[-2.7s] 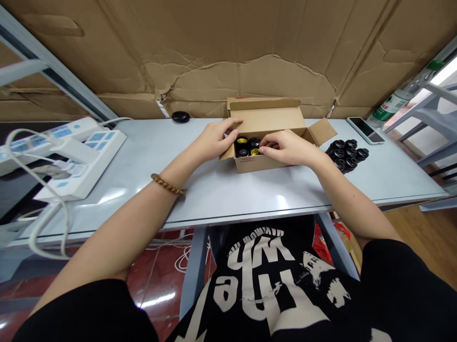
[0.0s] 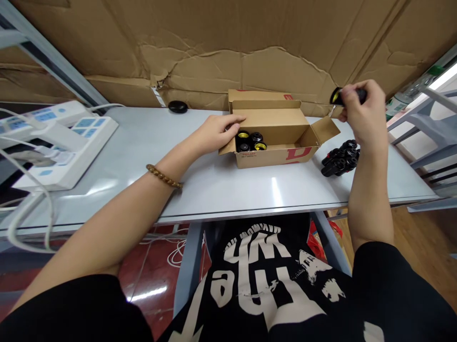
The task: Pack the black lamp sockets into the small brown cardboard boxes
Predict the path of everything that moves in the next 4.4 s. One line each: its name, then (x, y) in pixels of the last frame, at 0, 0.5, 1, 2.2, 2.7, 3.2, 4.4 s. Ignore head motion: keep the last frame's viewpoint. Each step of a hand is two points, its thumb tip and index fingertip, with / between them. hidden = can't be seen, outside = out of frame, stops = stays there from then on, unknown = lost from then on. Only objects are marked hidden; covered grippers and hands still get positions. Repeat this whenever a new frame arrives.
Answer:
black lamp socket: (348, 96) (332, 98) (290, 122) (282, 138) stops
left hand: (238, 126)/(245, 118) (236, 128)/(243, 119) (240, 134)/(248, 125) (246, 133)/(250, 125) stops
right hand: (342, 91)/(341, 91) (331, 92)/(323, 92) (277, 132)/(276, 115) (276, 148)/(267, 131) (275, 141)/(266, 131) (276, 147)/(268, 132) (276, 146)/(267, 131)

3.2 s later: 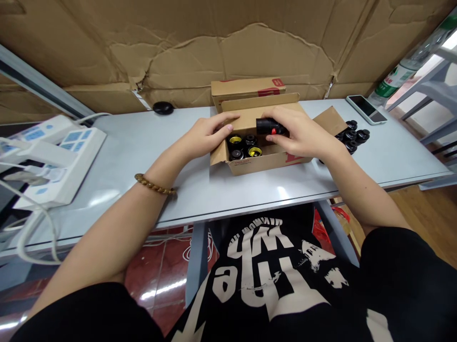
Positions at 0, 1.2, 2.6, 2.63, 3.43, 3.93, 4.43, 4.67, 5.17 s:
black lamp socket: (271, 126) (271, 126) (269, 129) (269, 129) (272, 132) (268, 140) (263, 140) stops
right hand: (266, 139)/(256, 124) (266, 138)/(255, 123) (263, 138)/(253, 126) (264, 138)/(253, 126) (269, 144)/(265, 132) (273, 144)/(263, 137) (270, 146)/(266, 133) (270, 146)/(272, 133) (349, 109)/(348, 116)

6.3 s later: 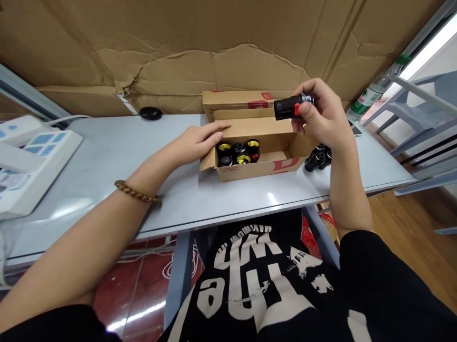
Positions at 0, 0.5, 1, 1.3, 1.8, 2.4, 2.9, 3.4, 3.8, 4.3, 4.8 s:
black lamp socket: (293, 106) (288, 117) (265, 133) (261, 133) (261, 132) (263, 130) (263, 130) (266, 126) (264, 127) (266, 125) (261, 131)
right hand: (297, 103)/(296, 102) (277, 132)/(272, 105) (262, 142)/(248, 124) (258, 146)/(247, 125) (256, 143)/(247, 127) (259, 143)/(249, 125) (259, 141)/(247, 124) (262, 138)/(252, 117) (260, 138)/(249, 119) (260, 139)/(251, 115) (258, 142)/(247, 122)

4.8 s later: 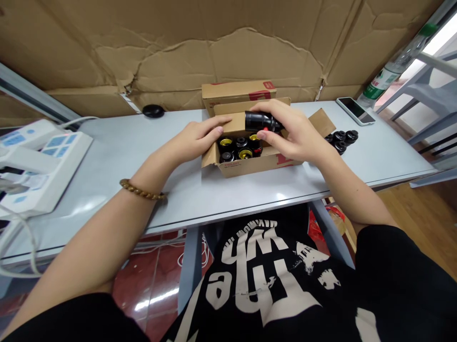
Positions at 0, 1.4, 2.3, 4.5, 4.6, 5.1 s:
black lamp socket: (262, 123) (268, 129) (258, 152) stops
right hand: (259, 135)/(247, 114) (261, 142)/(258, 114) (263, 151)/(266, 151) unknown

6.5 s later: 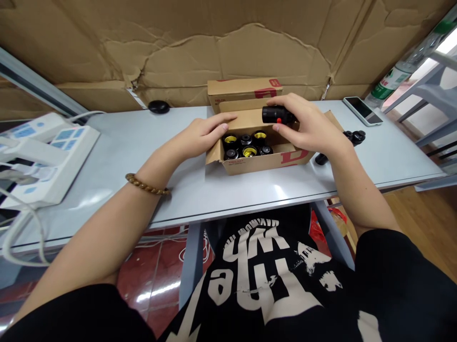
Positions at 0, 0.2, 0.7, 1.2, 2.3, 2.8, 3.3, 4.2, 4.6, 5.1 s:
black lamp socket: (279, 116) (279, 118) (279, 124) (281, 126) (289, 122) (287, 113) (289, 122) (289, 120) (288, 115) (291, 122)
right hand: (271, 127)/(260, 106) (273, 130)/(263, 113) (270, 137)/(266, 124) (271, 137)/(270, 127) (276, 132)/(275, 120) (274, 124)/(274, 107) (276, 130)/(276, 120) (277, 127)/(279, 119) (273, 124)/(277, 110) (279, 128)/(278, 119)

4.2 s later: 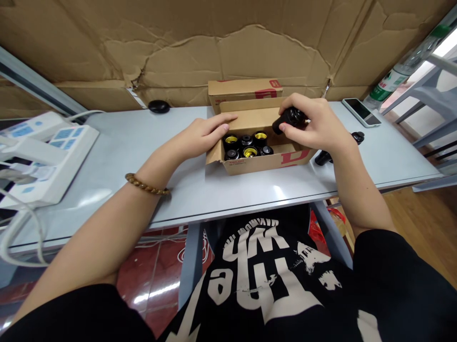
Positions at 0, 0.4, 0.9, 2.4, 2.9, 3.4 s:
black lamp socket: (289, 121) (288, 116) (291, 123) (285, 129) (274, 140) (273, 141)
right hand: (277, 128)/(279, 119) (274, 125)/(278, 111) (280, 129)/(278, 119) (277, 129)/(276, 122) (276, 143)/(271, 137) (283, 147)/(288, 142)

